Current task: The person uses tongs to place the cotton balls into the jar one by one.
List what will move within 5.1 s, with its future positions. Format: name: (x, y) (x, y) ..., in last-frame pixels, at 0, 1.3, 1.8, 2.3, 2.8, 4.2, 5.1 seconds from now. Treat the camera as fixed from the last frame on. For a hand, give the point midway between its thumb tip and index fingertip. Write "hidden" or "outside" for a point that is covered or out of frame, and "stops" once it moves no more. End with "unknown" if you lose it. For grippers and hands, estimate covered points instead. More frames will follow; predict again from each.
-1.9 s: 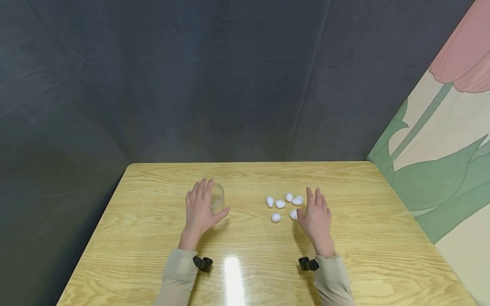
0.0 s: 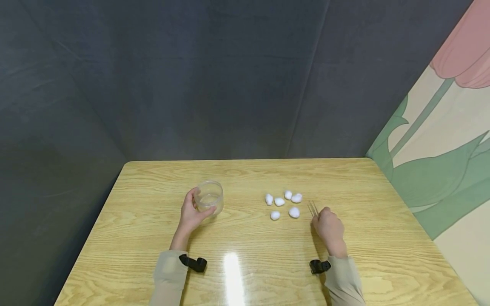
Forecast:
metal tweezers: (316, 216) (316, 224) (313, 224) (310, 222) (309, 219) (309, 212) (300, 206)
white cotton ball: (294, 212) (294, 212) (294, 212) (294, 212) (293, 210) (293, 198) (284, 192)
right hand: (326, 221) (322, 224) (319, 226) (317, 224) (318, 220) (316, 214) (307, 207)

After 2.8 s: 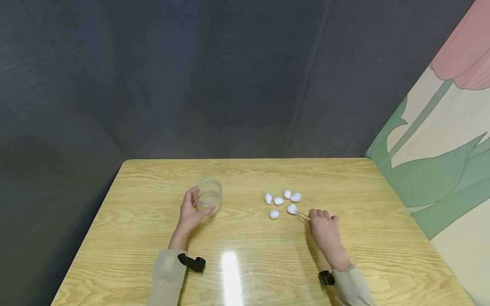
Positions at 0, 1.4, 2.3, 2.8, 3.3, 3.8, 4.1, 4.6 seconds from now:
metal tweezers: (308, 218) (308, 211) (300, 205) (290, 202) (281, 200) (270, 198) (266, 197) (252, 197)
white cotton ball: (292, 209) (292, 198) (283, 192) (274, 189) (264, 186) (254, 185) (249, 185) (234, 186)
right hand: (317, 220) (315, 213) (306, 207) (299, 205) (289, 202) (278, 200) (272, 199) (259, 199)

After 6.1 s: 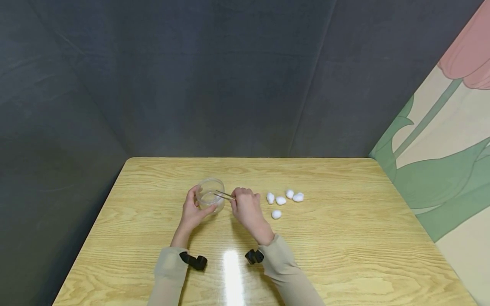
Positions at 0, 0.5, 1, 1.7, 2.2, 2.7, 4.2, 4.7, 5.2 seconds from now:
metal tweezers: (229, 197) (233, 196) (238, 195) (250, 196) (258, 196) (267, 199) (292, 214) (293, 216) (291, 219)
right hand: (237, 199) (241, 199) (245, 198) (256, 198) (264, 199) (276, 201) (299, 217) (301, 220) (300, 222)

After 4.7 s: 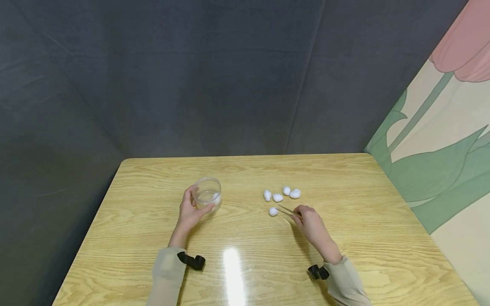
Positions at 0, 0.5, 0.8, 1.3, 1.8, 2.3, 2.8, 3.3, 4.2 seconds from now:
metal tweezers: (290, 213) (289, 216) (288, 216) (287, 216) (285, 215) (283, 212) (277, 207) (269, 201) (257, 198)
white cotton ball: (273, 212) (273, 211) (272, 211) (271, 212) (268, 210) (265, 206) (260, 200) (252, 195) (240, 191)
right hand: (298, 216) (297, 219) (296, 219) (294, 220) (293, 218) (290, 214) (284, 209) (276, 205) (265, 200)

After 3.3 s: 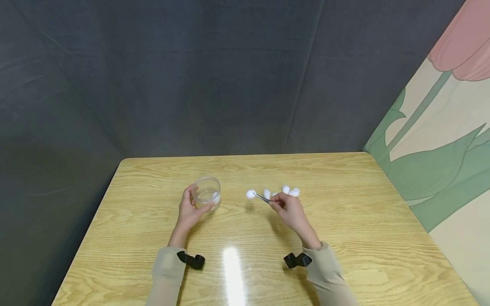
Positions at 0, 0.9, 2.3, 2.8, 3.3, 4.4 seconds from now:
metal tweezers: (268, 201) (257, 197) (236, 191) (228, 191) (224, 190) (222, 190)
white cotton ball: (251, 194) (239, 190) (218, 185) (211, 184) (205, 185) (203, 204)
right hand: (275, 204) (265, 199) (243, 193) (236, 193) (231, 192) (229, 192)

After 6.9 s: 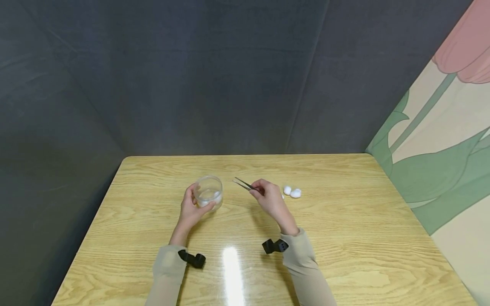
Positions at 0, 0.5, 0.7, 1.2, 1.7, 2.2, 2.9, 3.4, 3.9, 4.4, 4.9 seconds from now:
metal tweezers: (250, 187) (256, 188) (260, 188) (269, 189) (276, 190) (283, 192) (290, 197) (291, 200) (291, 202) (292, 202) (293, 198)
right hand: (256, 190) (263, 191) (267, 191) (276, 192) (283, 193) (290, 195) (298, 201) (299, 205) (298, 205) (299, 205) (301, 202)

